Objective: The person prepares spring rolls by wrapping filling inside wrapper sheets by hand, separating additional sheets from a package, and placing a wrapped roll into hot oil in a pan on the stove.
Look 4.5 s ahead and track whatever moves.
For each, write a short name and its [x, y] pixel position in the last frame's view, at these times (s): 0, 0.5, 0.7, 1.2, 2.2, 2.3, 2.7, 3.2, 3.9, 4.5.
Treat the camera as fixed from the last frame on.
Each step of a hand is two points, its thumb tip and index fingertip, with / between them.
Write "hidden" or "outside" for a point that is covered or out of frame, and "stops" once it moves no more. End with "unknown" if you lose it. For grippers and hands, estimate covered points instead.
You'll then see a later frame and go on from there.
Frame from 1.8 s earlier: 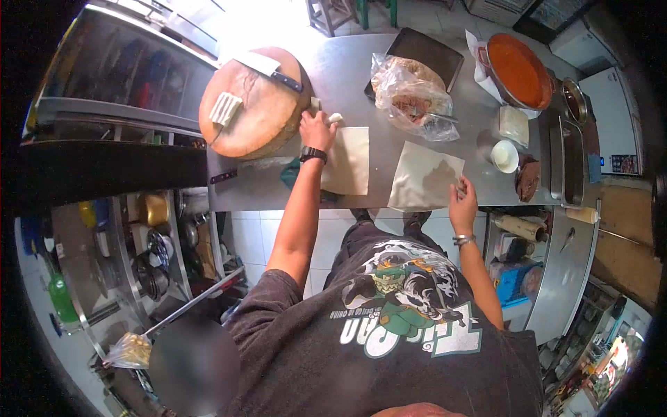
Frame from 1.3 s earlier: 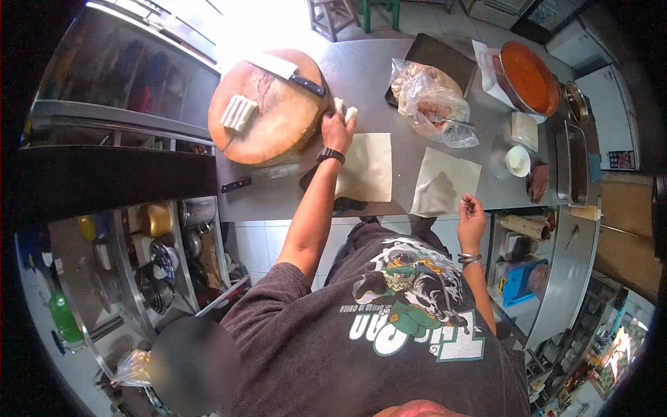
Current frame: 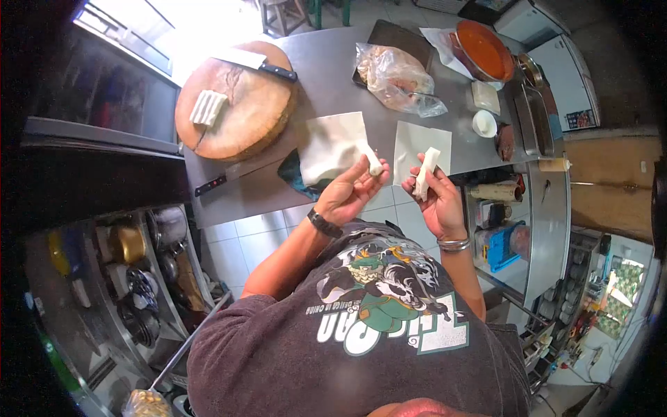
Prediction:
white spring roll: [371, 160] [366, 219] [360, 243] [362, 260] [286, 203] [284, 200] [305, 235] [327, 276] [345, 375] outside
white spring roll: [425, 173] [417, 283] [414, 313] [413, 320] [363, 284] [361, 281] [344, 286] [343, 308] [336, 406] outside
left hand: [363, 160]/[375, 156] [362, 232]/[377, 226] [376, 272]/[374, 257] [374, 279]/[376, 267] [274, 194]/[294, 188] [273, 194]/[291, 189] [308, 266]/[317, 253] [331, 316]/[348, 301] [335, 399]/[346, 397] outside
right hand: [431, 172]/[421, 158] [419, 285]/[416, 267] [416, 314]/[416, 298] [416, 324]/[419, 307] [371, 287]/[371, 269] [369, 286]/[367, 267] [333, 295]/[348, 281] [336, 312]/[355, 306] [328, 410]/[338, 411] outside

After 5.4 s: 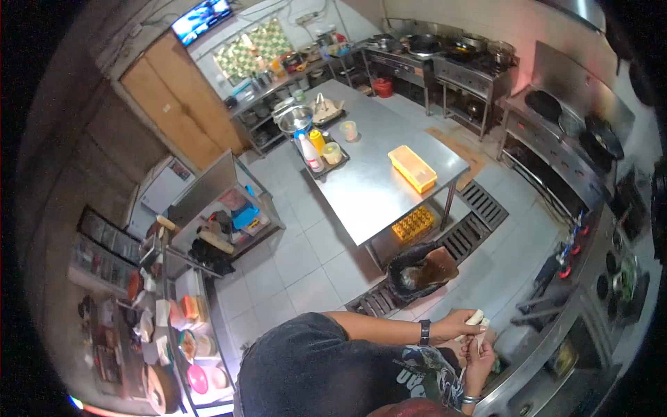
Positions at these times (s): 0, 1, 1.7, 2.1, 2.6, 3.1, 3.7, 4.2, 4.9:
white spring roll: [474, 319] [547, 146] [505, 87] [476, 52] [457, 38] [457, 38] [457, 38] hidden hidden
white spring roll: [480, 338] [557, 149] [516, 79] [483, 48] [466, 40] [466, 47] [461, 41] hidden hidden
left hand: [483, 329]/[483, 327] [550, 157]/[548, 162] [498, 91]/[501, 97] [458, 104]/[457, 112] [477, 142]/[477, 152] [498, 156]/[490, 160] [511, 158]/[511, 161] [561, 208]/[564, 208] [532, 278]/[535, 280]
right hand: [476, 339]/[473, 338] [551, 168]/[548, 174] [510, 96]/[511, 97] [478, 56]/[481, 57] [462, 45]/[467, 47] [465, 48]/[468, 49] [489, 123]/[487, 125] [511, 170]/[509, 170] [491, 233]/[488, 231]

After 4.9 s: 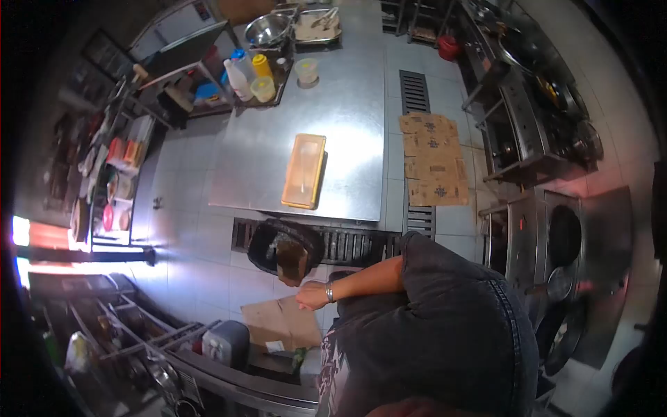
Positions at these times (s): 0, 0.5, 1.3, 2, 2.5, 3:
left hand: [318, 366]/[321, 369] [248, 355]/[251, 357] [161, 317]/[164, 317] [111, 238]/[116, 240] [98, 186]/[103, 186] [102, 169]/[110, 170]
right hand: [305, 308]/[308, 303] [263, 294]/[269, 292] [229, 268]/[236, 265] [139, 173]/[143, 174] [110, 153]/[116, 147] [106, 150]/[107, 152]

